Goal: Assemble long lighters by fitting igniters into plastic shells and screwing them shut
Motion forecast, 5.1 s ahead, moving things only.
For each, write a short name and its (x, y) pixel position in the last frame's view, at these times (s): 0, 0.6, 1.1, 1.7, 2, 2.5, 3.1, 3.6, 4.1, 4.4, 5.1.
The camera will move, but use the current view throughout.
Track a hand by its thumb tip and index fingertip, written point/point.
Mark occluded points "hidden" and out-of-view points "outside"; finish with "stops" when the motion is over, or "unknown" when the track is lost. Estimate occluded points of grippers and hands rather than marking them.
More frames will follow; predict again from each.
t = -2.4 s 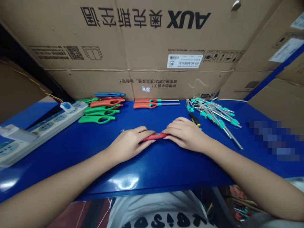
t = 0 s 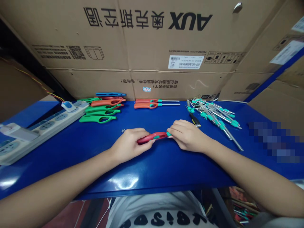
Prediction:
red long lighter: (155, 136) (158, 137) (161, 138) (168, 145) (166, 146) (171, 143) (172, 142) (172, 142) (172, 142) (172, 142) (169, 142)
small teal collar: (169, 134) (172, 135) (177, 134) (181, 136) (183, 138) (186, 140) (187, 140) (187, 140) (189, 139) hidden hidden
black and yellow screwdriver: (194, 120) (194, 120) (193, 117) (158, 130) (149, 128) (162, 110) (173, 120) (172, 121) (175, 122) (172, 125) (170, 119)
small screw: hidden hidden hidden hidden (124, 131) (139, 112) (155, 137) (155, 137) (155, 145) (158, 151) (156, 141)
left hand: (154, 140)/(150, 143) (155, 145)/(157, 133) (150, 144)/(153, 137) (158, 154)/(160, 145) (156, 154)/(159, 147) (158, 151)/(162, 140) (158, 145)/(157, 134) (157, 140)/(157, 141) (158, 146)/(158, 148) (161, 152)/(162, 155) (160, 149)/(161, 135)
right hand: (170, 135)/(167, 135) (171, 139)/(173, 138) (190, 120)/(195, 116) (162, 130)/(158, 128) (150, 127)/(151, 129) (172, 107)/(176, 112) (179, 107)/(178, 113) (178, 108)/(177, 113) (177, 110)/(178, 113) (168, 123)/(172, 104) (163, 128)/(174, 103)

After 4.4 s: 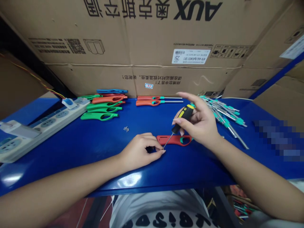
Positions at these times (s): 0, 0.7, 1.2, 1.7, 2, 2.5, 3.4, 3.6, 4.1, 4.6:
black and yellow screwdriver: (180, 123) (178, 116) (178, 117) (176, 119) (176, 121) (176, 120) (171, 121) (163, 118) (165, 115) (165, 120)
small screw: (162, 149) (161, 139) (161, 140) (161, 140) (161, 140) (161, 140) (160, 140) (159, 140) (160, 141) hidden
left hand: (165, 150)/(165, 153) (164, 147)/(165, 133) (162, 147)/(165, 139) stops
right hand: (174, 120)/(177, 101) (169, 126)/(181, 100) (170, 126)/(180, 99) (167, 130)/(178, 103) (168, 131)/(180, 105) (168, 131)/(180, 104) (166, 133)/(173, 105) (164, 124)/(158, 101) (158, 122)/(158, 103) (157, 127)/(155, 108)

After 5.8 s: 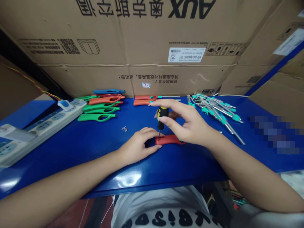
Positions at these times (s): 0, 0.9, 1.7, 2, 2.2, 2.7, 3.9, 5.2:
right hand: (161, 119)/(151, 105) (165, 113)/(154, 99) (169, 112)/(155, 101) (159, 123)/(157, 112) (170, 115)/(152, 104) (168, 118)/(155, 108) (163, 117)/(150, 109) (166, 117)/(150, 109)

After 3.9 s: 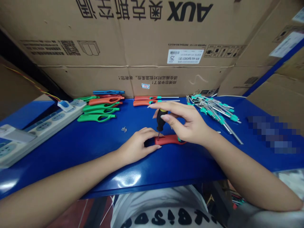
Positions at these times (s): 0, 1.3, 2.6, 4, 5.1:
red long lighter: (171, 139) (171, 139) (171, 140) (170, 139) (163, 141)
right hand: (162, 117)/(150, 109) (165, 117)/(150, 109) (157, 128)/(154, 119) (162, 118)/(149, 113) (154, 124)/(147, 114)

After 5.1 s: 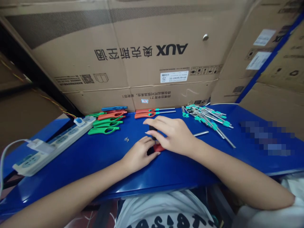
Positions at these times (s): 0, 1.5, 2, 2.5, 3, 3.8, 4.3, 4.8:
red long lighter: (161, 148) (150, 109) (149, 109) (149, 108) (148, 109) (149, 108) (151, 108) (147, 109)
black and yellow screwdriver: (152, 130) (186, 117) (187, 117) (185, 117) stops
blue shell half: (114, 108) (114, 108) (114, 108) (114, 108) (114, 108) (114, 108) (114, 108) (121, 107)
blue shell half: (114, 110) (114, 110) (114, 110) (114, 110) (114, 110) (114, 110) (114, 110) (121, 108)
left hand: (160, 151)/(161, 147) (146, 110)/(147, 110) (144, 110)/(146, 109) (143, 109)/(144, 109) (138, 108)/(137, 108) (148, 115)/(148, 110) (151, 115)/(150, 108) (120, 109)/(116, 108)
right hand: (148, 132)/(144, 124) (182, 121)/(180, 118) (184, 120)/(182, 117) (178, 123)/(177, 119) (177, 121)/(173, 120) (173, 127)/(170, 127) (173, 127)/(170, 128) (174, 126)/(170, 125)

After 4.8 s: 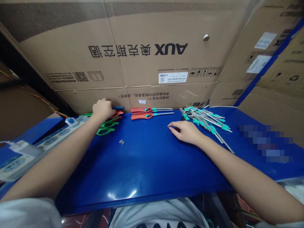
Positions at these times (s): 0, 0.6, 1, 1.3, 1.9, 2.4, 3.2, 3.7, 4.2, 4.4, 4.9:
blue shell half: (116, 108) (137, 101) (163, 139) (154, 136) (157, 137) (157, 148) (163, 148) (157, 146) stops
blue shell half: (116, 109) (137, 102) (163, 141) (154, 138) (157, 129) (155, 136) (150, 136) stops
igniter with metal tube and wires: hidden hidden hidden hidden hidden hidden (212, 118) (198, 113) (166, 132) (164, 134) (164, 139)
left hand: (116, 110)/(112, 108) (135, 107)/(132, 108) (160, 145)/(161, 141) (148, 141)/(149, 129) (146, 140)/(147, 128) (147, 141)/(148, 133) (152, 153)/(156, 145) (146, 151)/(150, 146) (150, 142)/(147, 125) (150, 143)/(152, 133) (147, 140)/(151, 136)
right hand: (171, 129)/(167, 128) (171, 123)/(167, 115) (169, 136)/(165, 137) (166, 144)/(166, 143) (172, 126)/(172, 128) (168, 143)/(175, 145) (210, 123)/(209, 122) (195, 112)/(196, 113) (168, 133)/(166, 133) (166, 136)/(165, 135) (167, 140)/(167, 142)

